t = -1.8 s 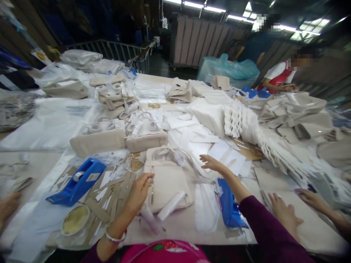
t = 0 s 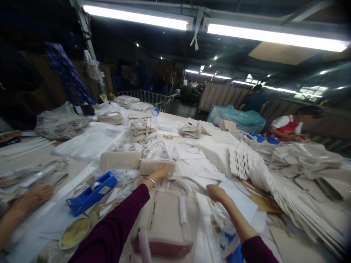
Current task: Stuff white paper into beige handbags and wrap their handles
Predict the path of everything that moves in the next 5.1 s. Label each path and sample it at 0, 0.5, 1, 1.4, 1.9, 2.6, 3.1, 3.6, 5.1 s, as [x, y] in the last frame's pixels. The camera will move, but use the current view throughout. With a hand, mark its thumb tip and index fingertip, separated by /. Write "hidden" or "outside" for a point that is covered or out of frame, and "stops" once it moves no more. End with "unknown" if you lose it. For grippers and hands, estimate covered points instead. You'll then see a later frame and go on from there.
beige handbag with gold zipper: hidden hidden [162, 197] [167, 209] [167, 209] [169, 210] [167, 214] stops
long wrapped beige strap: [191, 182] [185, 185] [180, 187] [189, 193] [194, 192] [194, 191] [187, 184] [178, 187] [153, 179]

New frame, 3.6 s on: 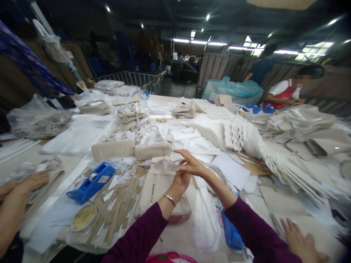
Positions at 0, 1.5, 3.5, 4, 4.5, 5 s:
long wrapped beige strap: [174, 165] [150, 161] hidden hidden [153, 165] [153, 165]
white padding sheet: hidden hidden [245, 132] [241, 126] [245, 115] [167, 193]
right hand: [178, 172]/[176, 153] [194, 168]/[193, 164] [252, 140]/[249, 137] [244, 135]/[242, 134] [250, 127]/[250, 123] [176, 213]/[170, 207]

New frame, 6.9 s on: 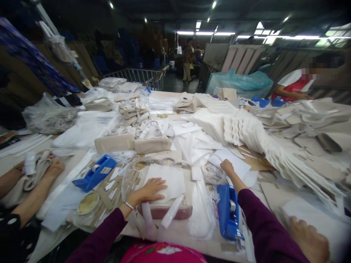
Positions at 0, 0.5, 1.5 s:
coiled wrapped shoulder strap: [214, 173] [197, 169] [162, 156]
left hand: [163, 199]/[168, 188] [183, 183]/[188, 169] [165, 189]/[167, 177]
right hand: [222, 166]/[222, 164] [197, 152]/[203, 150] [171, 179]/[171, 180]

